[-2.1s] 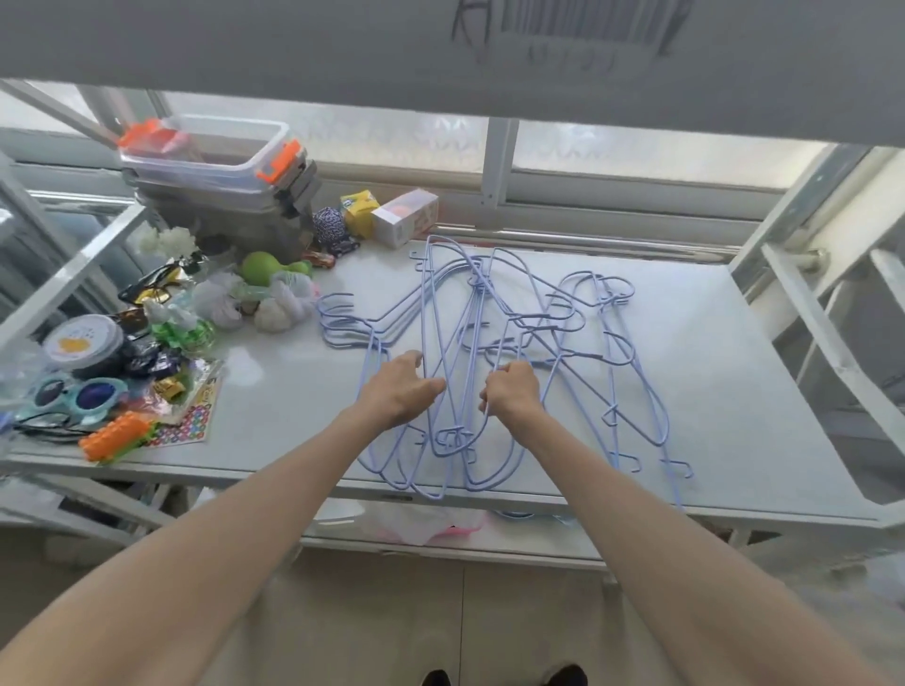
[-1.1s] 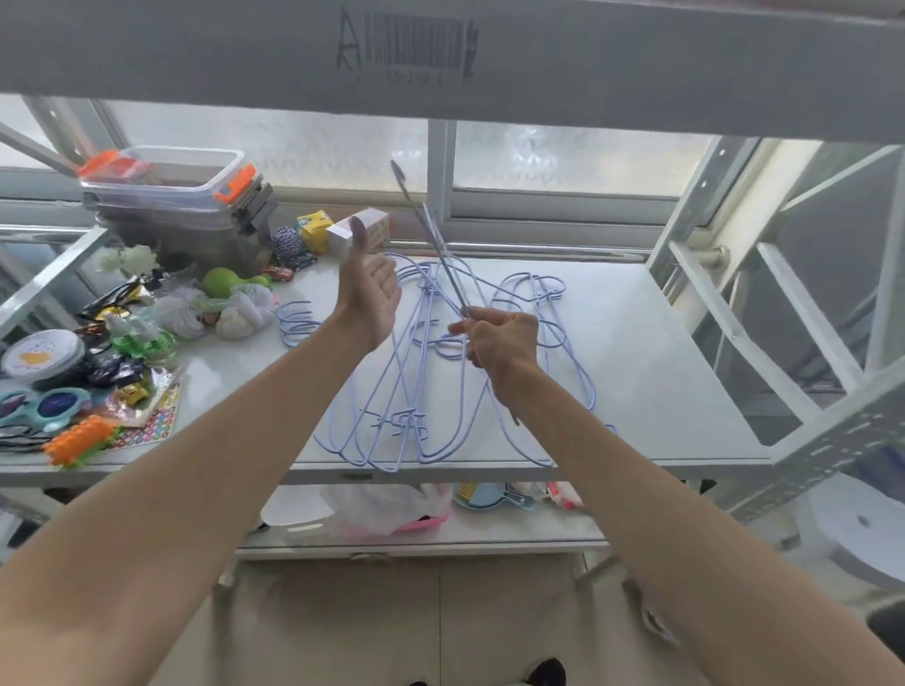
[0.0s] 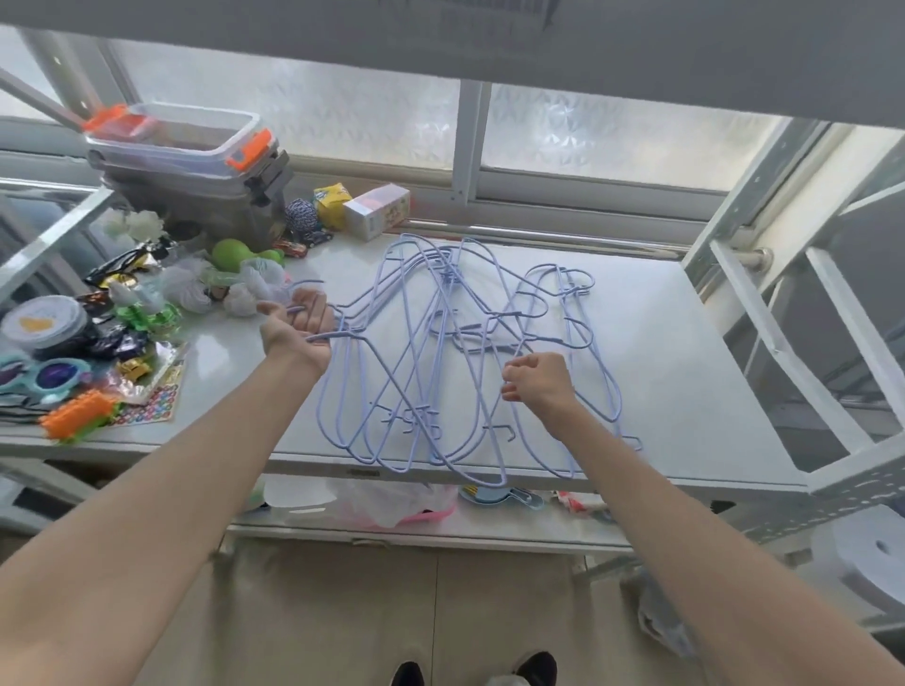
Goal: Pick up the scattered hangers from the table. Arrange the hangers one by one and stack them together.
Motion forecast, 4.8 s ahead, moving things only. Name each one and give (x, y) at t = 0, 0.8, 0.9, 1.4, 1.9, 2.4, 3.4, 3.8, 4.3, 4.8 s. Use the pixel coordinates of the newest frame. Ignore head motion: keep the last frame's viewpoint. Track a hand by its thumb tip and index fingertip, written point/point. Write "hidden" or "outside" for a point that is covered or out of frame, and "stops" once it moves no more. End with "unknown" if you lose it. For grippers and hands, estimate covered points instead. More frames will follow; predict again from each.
blue wire hanger: (431, 361) (431, 361) (430, 361) (433, 358) (474, 357) (478, 354) hidden hidden hidden hidden
blue wire hanger: (484, 347) (477, 341) (481, 344) (510, 345) (543, 320) (514, 328) hidden hidden hidden hidden
blue wire hanger: hidden hidden hidden hidden hidden hidden (521, 349) (512, 346) (506, 345) (492, 336)
bunch of blue wire hangers: hidden hidden hidden hidden hidden hidden (475, 368) (471, 362) (448, 364) (419, 355)
left hand: (277, 303)/(301, 289) (277, 307)/(306, 288) (276, 306)/(304, 288) (285, 306)/(314, 289) (322, 299)/(356, 279) (350, 284)/(364, 269) (358, 291)/(376, 289) (338, 300)/(347, 295) (310, 301)/(319, 294) (281, 301)/(290, 289)
right hand: (511, 375)/(505, 374) (509, 349)/(485, 358) (506, 347)/(485, 359) (554, 343)/(534, 349) (527, 337)/(519, 332) (483, 374)/(479, 368) (466, 395)/(466, 393) (527, 340)/(505, 371) (529, 355)/(530, 382) (506, 388)/(511, 391)

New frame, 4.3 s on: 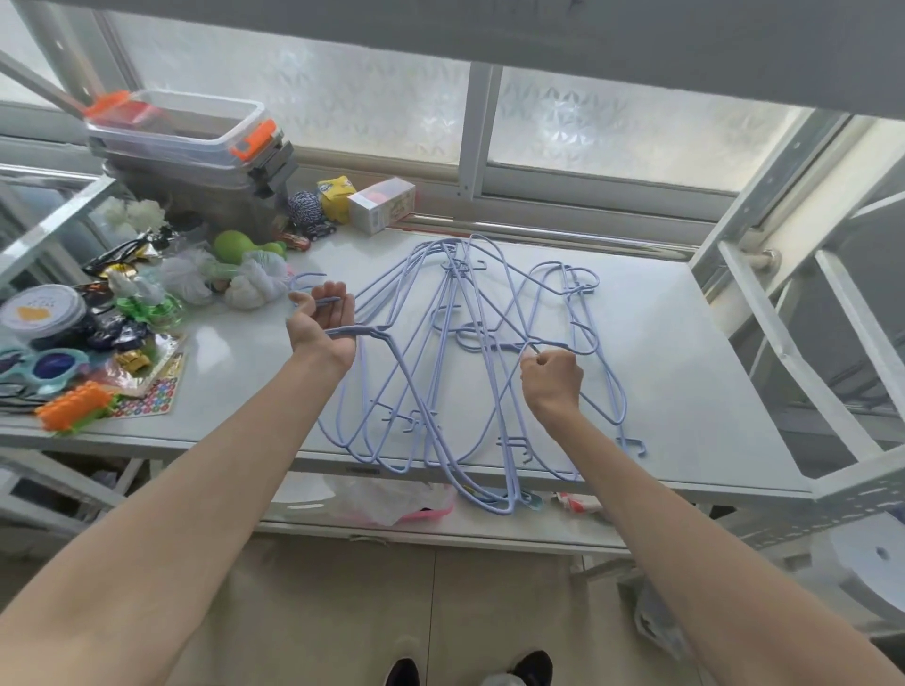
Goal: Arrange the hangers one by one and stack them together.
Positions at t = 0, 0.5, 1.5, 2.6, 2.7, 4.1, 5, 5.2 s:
blue wire hanger: (509, 344) (495, 335) (541, 327) (527, 312) (514, 326) (506, 367) hidden hidden
bunch of blue wire hangers: (450, 362) (420, 353) (439, 367) (502, 380) (508, 380) (490, 375) (483, 374) (482, 376)
left hand: (311, 296)/(321, 289) (282, 296)/(292, 284) (297, 300)/(316, 290) (363, 284)/(382, 291) (365, 280)/(386, 291) (384, 274)/(396, 289) (369, 292)/(379, 293) (365, 302)/(373, 297)
right hand: (533, 354)/(533, 382) (508, 387)/(514, 390) (576, 362)/(567, 350) (518, 357)/(511, 343) (509, 368)/(504, 355) (480, 391)/(485, 381) (454, 407)/(456, 413) (446, 413)/(448, 416)

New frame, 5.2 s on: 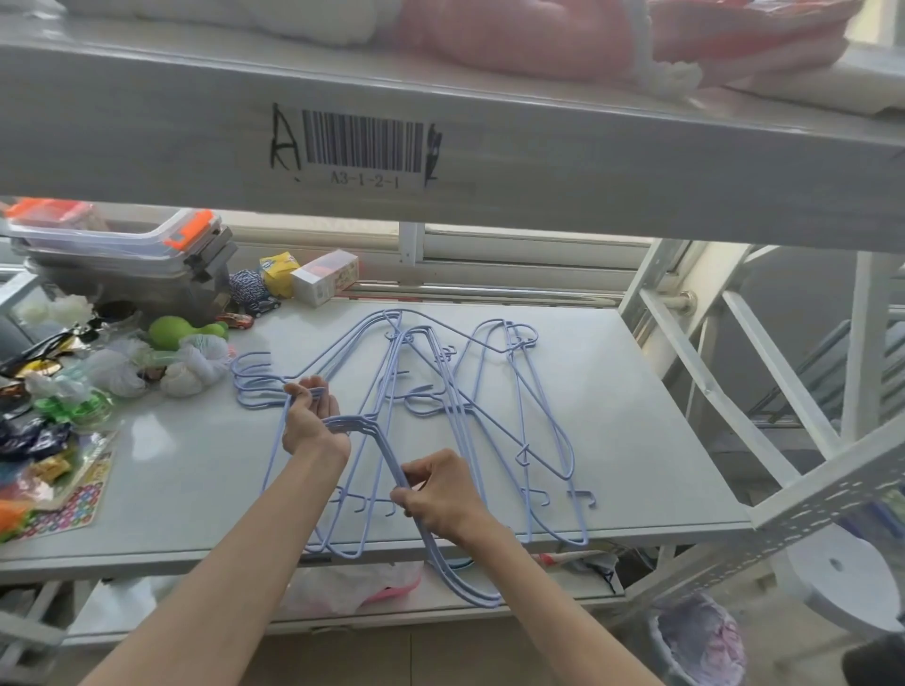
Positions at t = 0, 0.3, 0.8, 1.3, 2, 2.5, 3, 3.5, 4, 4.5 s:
blue wire hanger: (499, 379) (499, 379) (500, 379) (506, 397) (504, 411) (516, 418) (524, 408) (492, 417) (446, 453) hidden
bunch of blue wire hangers: (428, 446) (421, 446) (410, 435) (409, 434) (409, 445) (415, 450) (436, 459) (444, 462) (436, 456) (434, 459)
left hand: (306, 382)/(313, 378) (293, 384)/(296, 383) (271, 380)/(279, 377) (275, 378)/(280, 374) (271, 392)/(276, 387) (270, 397)/(280, 391) (295, 397)/(301, 393) (304, 387)/(314, 393) (283, 376)/(312, 387) (301, 381)/(317, 392)
right hand: (393, 489)/(397, 491) (437, 431)/(437, 457) (552, 425)/(552, 417) (554, 448)/(560, 436) (552, 437)/(535, 450) (570, 457)/(549, 455) (564, 434)/(549, 429) (487, 472)/(484, 456) (441, 504)/(442, 492) (430, 527)/(437, 511)

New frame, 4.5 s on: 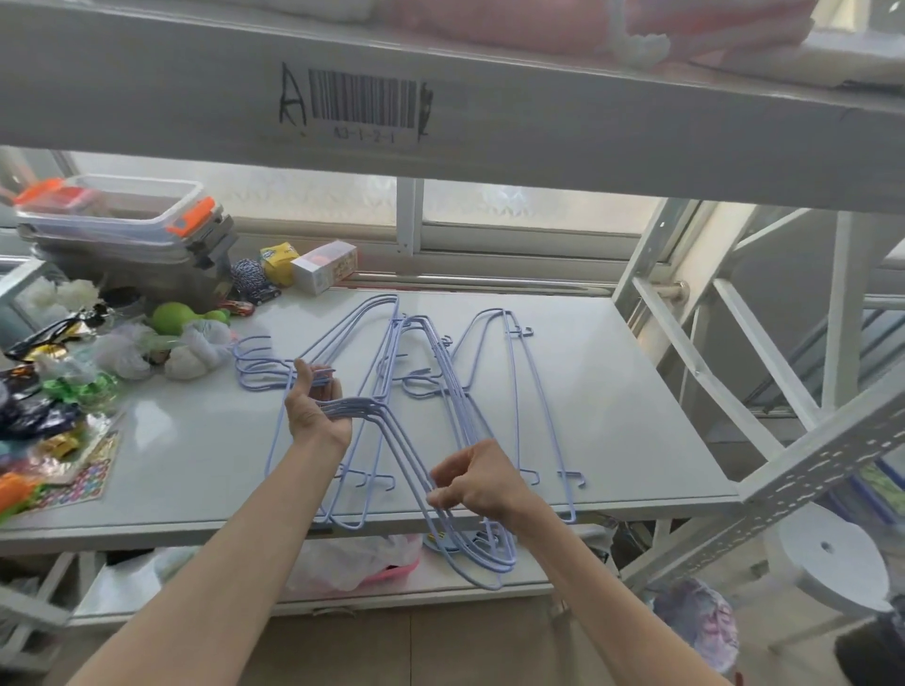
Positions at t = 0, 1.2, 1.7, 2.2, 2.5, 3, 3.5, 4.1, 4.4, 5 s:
blue wire hanger: (509, 400) (509, 400) (509, 400) (509, 399) (506, 394) (508, 393) (546, 391) (516, 382) (456, 384) (418, 419)
bunch of blue wire hangers: (431, 431) (422, 438) (420, 435) (392, 428) (392, 423) (402, 430) (403, 427) (411, 437) stops
left hand: (303, 357)/(318, 368) (295, 370)/(309, 370) (285, 378)/(287, 374) (254, 376)/(259, 368) (248, 368)/(259, 367) (256, 374)/(266, 367) (258, 382)/(269, 374) (269, 372)/(289, 374) (265, 369)/(290, 380) (244, 376)/(291, 377)
right hand: (428, 494)/(434, 480) (378, 449)/(411, 477) (502, 439)/(520, 457) (531, 429)/(528, 440) (538, 423)/(536, 435) (546, 429)/(544, 444) (584, 433)/(578, 443) (553, 425)/(546, 435) (505, 424)/(504, 441) (469, 454)/(469, 473)

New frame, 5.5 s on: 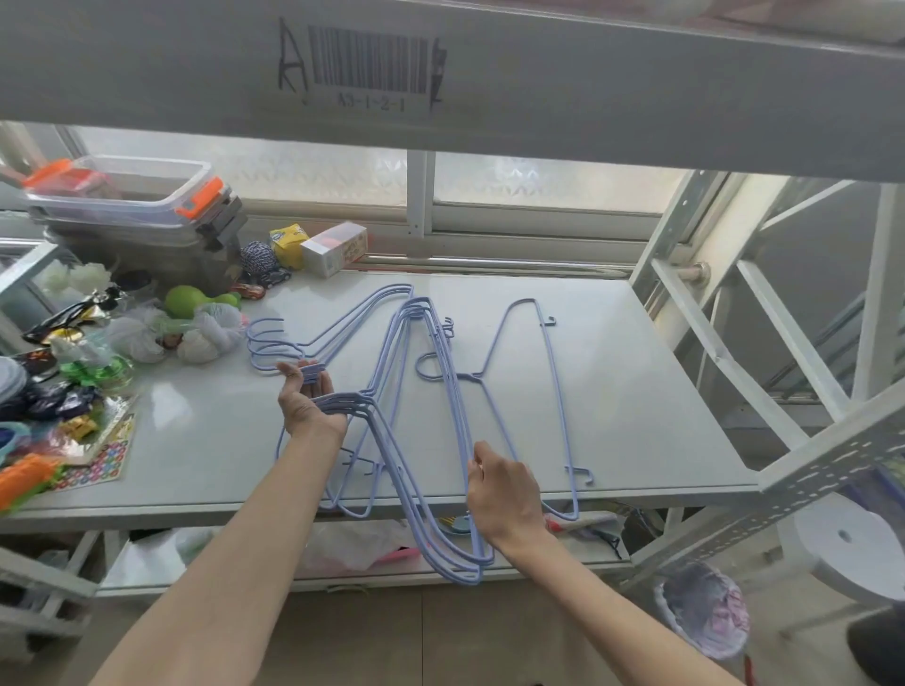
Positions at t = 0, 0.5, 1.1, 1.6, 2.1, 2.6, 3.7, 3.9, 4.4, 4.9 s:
blue wire hanger: (526, 392) (526, 392) (533, 389) (555, 393) (614, 382) (570, 363) hidden hidden hidden hidden
bunch of blue wire hangers: (420, 424) (421, 423) (427, 419) (435, 416) (453, 417) stops
left hand: (287, 356)/(306, 360) (283, 362)/(304, 365) (288, 361)/(303, 363) (298, 353)/(310, 356) (319, 355)/(330, 353) (322, 353)/(339, 358) (315, 344)/(336, 360) (333, 353)/(340, 358) (325, 350)/(341, 359) (338, 348)/(341, 356)
right hand: (480, 455)/(480, 469) (471, 440)/(487, 450) (572, 433)/(584, 437) (603, 429)/(599, 435) (648, 429)/(644, 439) (601, 409)/(595, 419) (509, 433)/(506, 446) (508, 437)/(505, 446) (493, 440)/(497, 443) (501, 426)/(501, 410)

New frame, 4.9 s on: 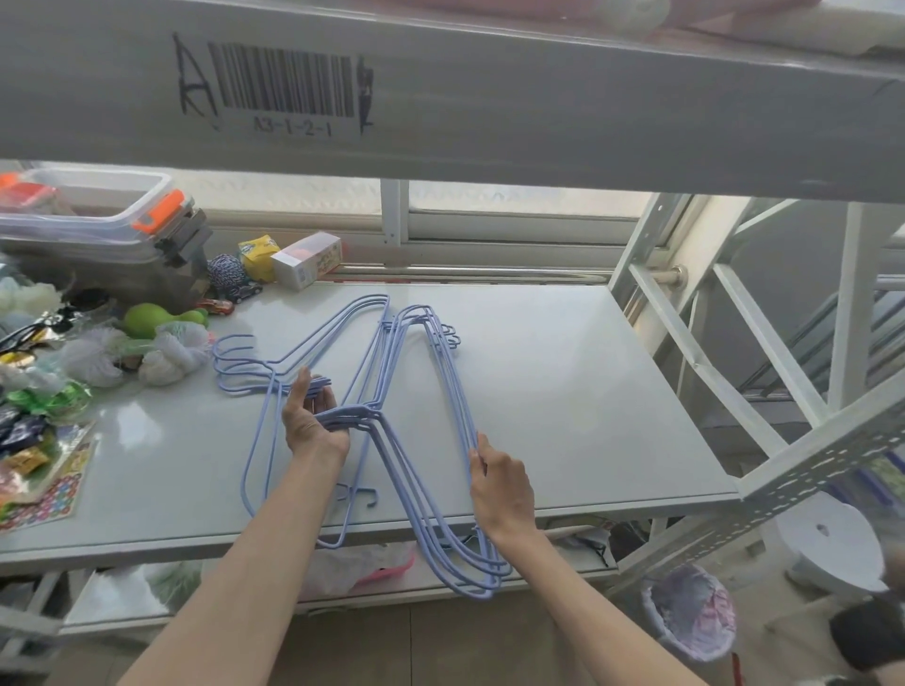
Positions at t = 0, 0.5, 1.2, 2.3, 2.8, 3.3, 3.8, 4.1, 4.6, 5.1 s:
blue wire hanger: (335, 395) (335, 395) hidden (350, 379) (463, 377) (446, 361) (339, 418) (339, 435) hidden hidden
bunch of blue wire hangers: (427, 434) (427, 431) (359, 420) (249, 462) (326, 464) (335, 463) (337, 466) (339, 465) (336, 459) (329, 469)
left hand: (306, 367)/(310, 376) (306, 371)/(315, 371) (208, 361)/(218, 360) (53, 421)/(67, 419) (165, 406)/(163, 405) (180, 402)/(188, 410) (185, 413)/(192, 415) (134, 426)/(192, 420) (156, 406)/(184, 413) (193, 412)/(198, 418)
right hand: (478, 444)/(479, 426) (464, 447)/(483, 422) (443, 399)/(434, 435) (385, 404)/(384, 417) (502, 404)/(502, 432) (486, 393)/(496, 424) (394, 434)/(415, 463) (397, 452)/(412, 479) (364, 463)/(393, 465) (381, 473)/(386, 476)

